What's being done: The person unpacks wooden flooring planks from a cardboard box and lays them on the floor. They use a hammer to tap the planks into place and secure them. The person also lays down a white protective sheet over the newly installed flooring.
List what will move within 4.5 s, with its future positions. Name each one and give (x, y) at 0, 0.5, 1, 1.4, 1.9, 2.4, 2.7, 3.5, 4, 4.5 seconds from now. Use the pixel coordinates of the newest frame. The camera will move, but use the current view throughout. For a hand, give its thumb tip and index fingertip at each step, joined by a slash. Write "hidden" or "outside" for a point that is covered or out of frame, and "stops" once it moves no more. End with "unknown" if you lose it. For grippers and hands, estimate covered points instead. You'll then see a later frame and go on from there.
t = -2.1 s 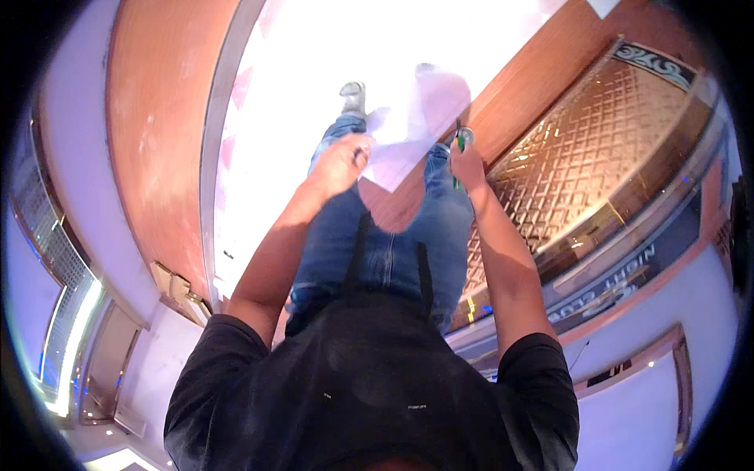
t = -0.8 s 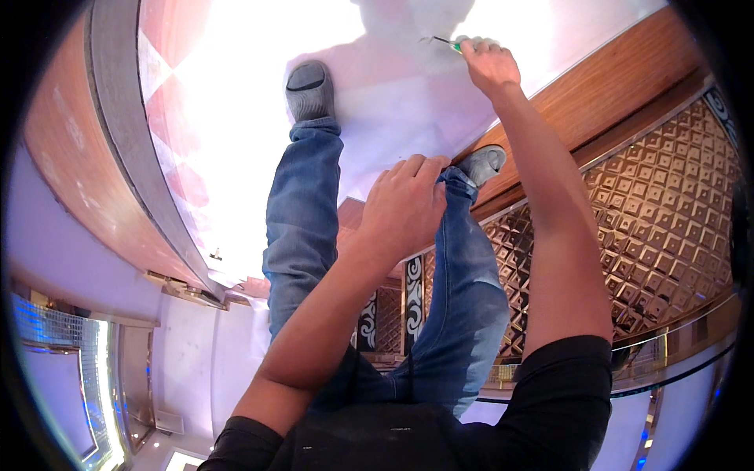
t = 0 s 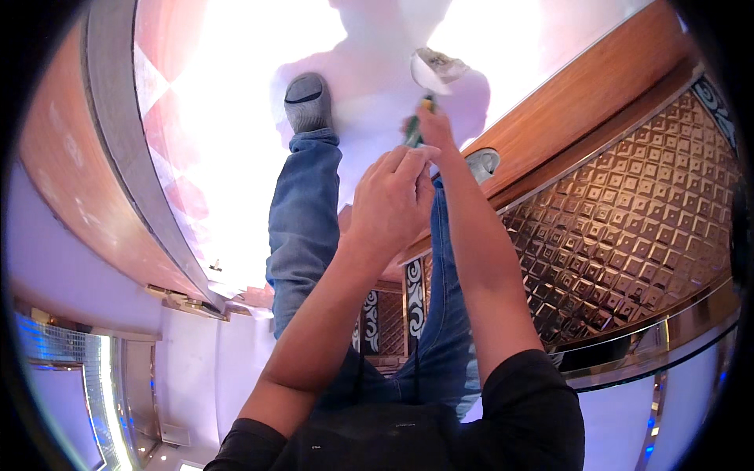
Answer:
green and yellow utility knife: (421, 120) (496, 34) (427, 265) (551, 423) (511, 379) (433, 376) (350, 366) (306, 364) (289, 374) (261, 348)
round white foam cutout: (434, 73) (446, 39) (397, 283) (561, 434) (521, 376) stops
left hand: (424, 171)/(433, 154) (411, 163)/(415, 143) (362, 184)/(366, 172) (174, 263)/(175, 247) (349, 379)/(356, 353) (634, 325)/(635, 296) (580, 347)/(578, 338) (409, 415)/(407, 412) (358, 460)/(357, 460) (322, 460)/(321, 463)
right hand: (418, 103)/(417, 108) (474, 27)/(479, 28) (415, 275)/(418, 265) (551, 423)/(562, 416) (512, 375)/(508, 374) (432, 378)/(428, 374) (353, 369)/(344, 363) (314, 366)/(306, 360) (298, 375)/(296, 375) (269, 348)/(268, 347)

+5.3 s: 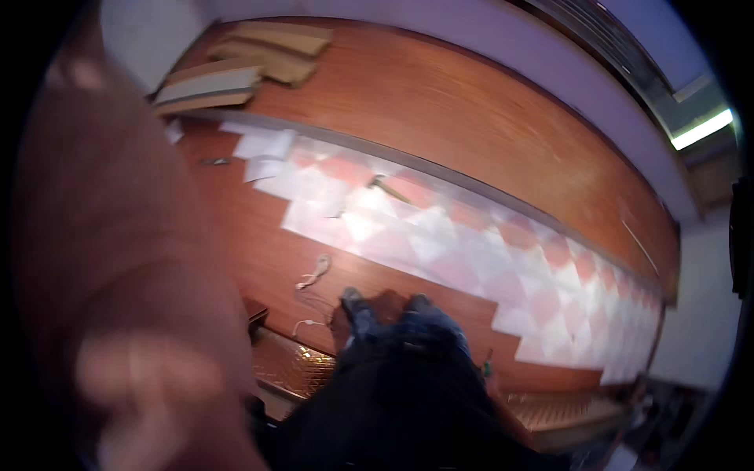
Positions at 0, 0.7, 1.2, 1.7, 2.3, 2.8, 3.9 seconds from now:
green and yellow utility knife: (487, 367) hidden hidden hidden (432, 337) hidden hidden
left hand: (215, 255)/(100, 141) (342, 333)/(342, 334) (310, 376)/(312, 378) (300, 325)/(305, 323) (306, 281)/(309, 281) (304, 281)/(305, 283) (277, 273)/(273, 269)
right hand: (474, 373)/(470, 373) (438, 400)/(436, 396) (454, 409)/(447, 410) (398, 360)/(403, 362) (427, 337)/(426, 341) (439, 326)/(440, 329) (423, 283)/(427, 285)

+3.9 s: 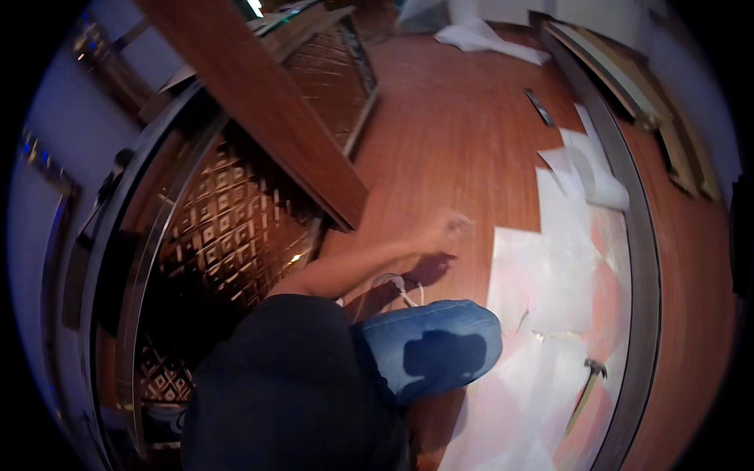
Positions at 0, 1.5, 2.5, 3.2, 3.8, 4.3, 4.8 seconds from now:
reddish wooden floor plank: (259, 100) (274, 79) (560, 338) (505, 358) (492, 383) (503, 358) (524, 383)
left hand: (458, 230)/(464, 221) (263, 68)/(263, 73) (542, 244)/(553, 246) (497, 298)/(486, 311) (514, 217)/(505, 218) (499, 264)/(490, 277) (489, 221)/(487, 214)
right hand: outside outside outside (492, 467)/outside outside outside outside

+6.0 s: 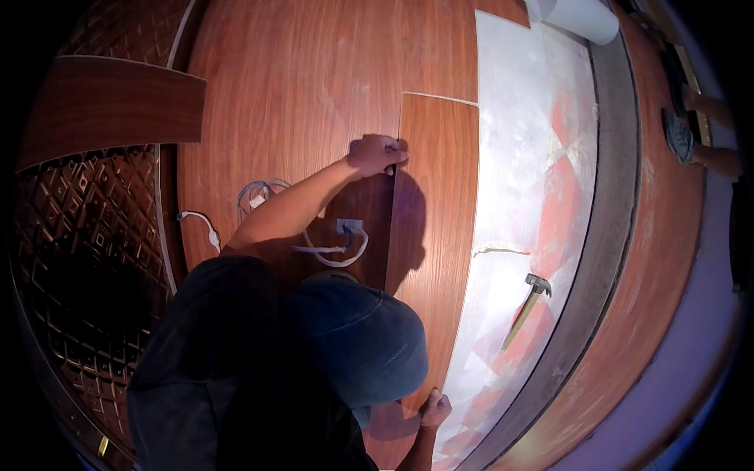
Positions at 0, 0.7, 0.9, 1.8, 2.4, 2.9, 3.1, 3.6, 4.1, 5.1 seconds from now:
reddish wooden floor plank: (434, 259) (432, 257) (435, 253) (430, 254) (418, 267) (401, 299) (410, 318) (402, 334) (415, 320) (416, 267)
left hand: (407, 154)/(402, 161) (408, 155)/(398, 159) (407, 149)/(393, 135) (399, 153)/(404, 120) (407, 170)/(405, 116) (402, 156)/(404, 105) (402, 148)/(397, 103) (413, 202)/(455, 210) (413, 261)/(452, 266) (438, 303)/(441, 299)
right hand: (436, 390)/(432, 405) (444, 389)/(442, 405) (445, 388)/(438, 405) (444, 386)/(438, 404) (432, 360)/(431, 370) (414, 357)/(435, 354) (416, 353)/(440, 350) (402, 350)/(420, 347) (407, 346)/(423, 345) (531, 329)/(539, 331)

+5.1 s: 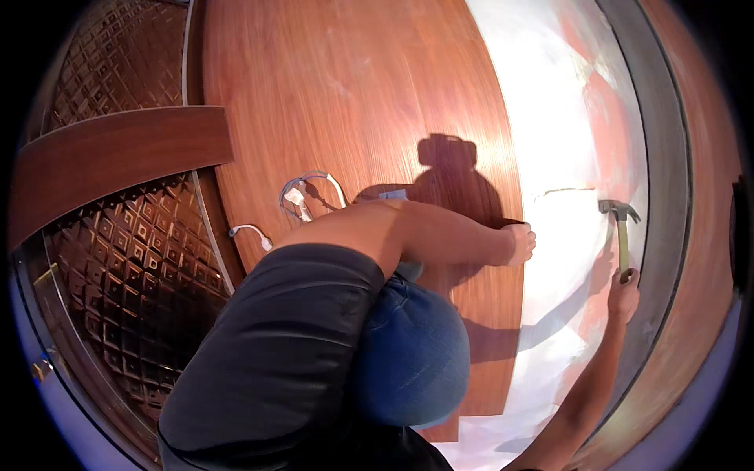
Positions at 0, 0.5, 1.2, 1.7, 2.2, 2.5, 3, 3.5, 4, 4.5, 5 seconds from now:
reddish wooden floor plank: (483, 218) (503, 197) (501, 200) (504, 193) (504, 190) (503, 188) (505, 191) (491, 269) (475, 293) (477, 310) (477, 320)
claw hammer with yellowish handle: (622, 239) (493, 143) (553, 95) (541, 92) (540, 86) (537, 90) (539, 92) (542, 270) (415, 348) (423, 364) (423, 364)
left hand: (514, 255)/(517, 250) (514, 256)/(531, 253) (517, 262)/(526, 256) (518, 261)/(526, 257) (519, 262)/(526, 257) (515, 260)/(527, 257) (514, 261)/(529, 256) (513, 253)/(512, 251) (491, 239)/(510, 225) (486, 268)/(505, 256) (485, 332)/(515, 324)
right hand: (620, 269)/(629, 271) (538, 193)/(527, 157) (555, 130)/(566, 118) (549, 124)/(560, 112) (543, 121)/(557, 109) (546, 123)/(560, 110) (546, 127)/(558, 114) (519, 300)/(534, 289) (417, 369)/(425, 364) (504, 396)/(510, 395) (511, 391)/(509, 394)

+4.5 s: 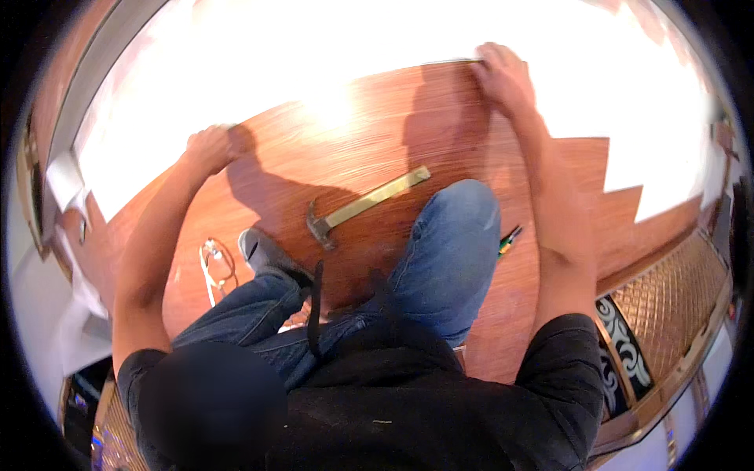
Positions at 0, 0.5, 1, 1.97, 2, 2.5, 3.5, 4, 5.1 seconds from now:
reddish wooden floor plank: (342, 118) (367, 110) (370, 111) (293, 132) stops
reddish wooden floor plank: (192, 386) (192, 386) (192, 386) (192, 386) (192, 386) (192, 386) (201, 410) (100, 344) (189, 109)
claw hammer with yellowish handle: (363, 204) (363, 204) (363, 204) (363, 204) (363, 204) (387, 171) (523, 175) (474, 269) hidden
left hand: (234, 154)/(227, 134) (319, 124)/(299, 88) (317, 132)/(301, 92) (193, 291)/(184, 288) (211, 283)/(200, 280) (226, 351)/(232, 349) (201, 431)/(210, 423) (103, 458)/(92, 434) (128, 182)/(144, 178)
right hand: (472, 61)/(478, 49) (467, 48)/(478, 51) (469, 51)/(476, 53) (338, 104)/(328, 74) (339, 111)/(328, 81) (402, 167)/(401, 144) (508, 152)/(509, 137) (366, 55)/outside (221, 53)/(251, 34)

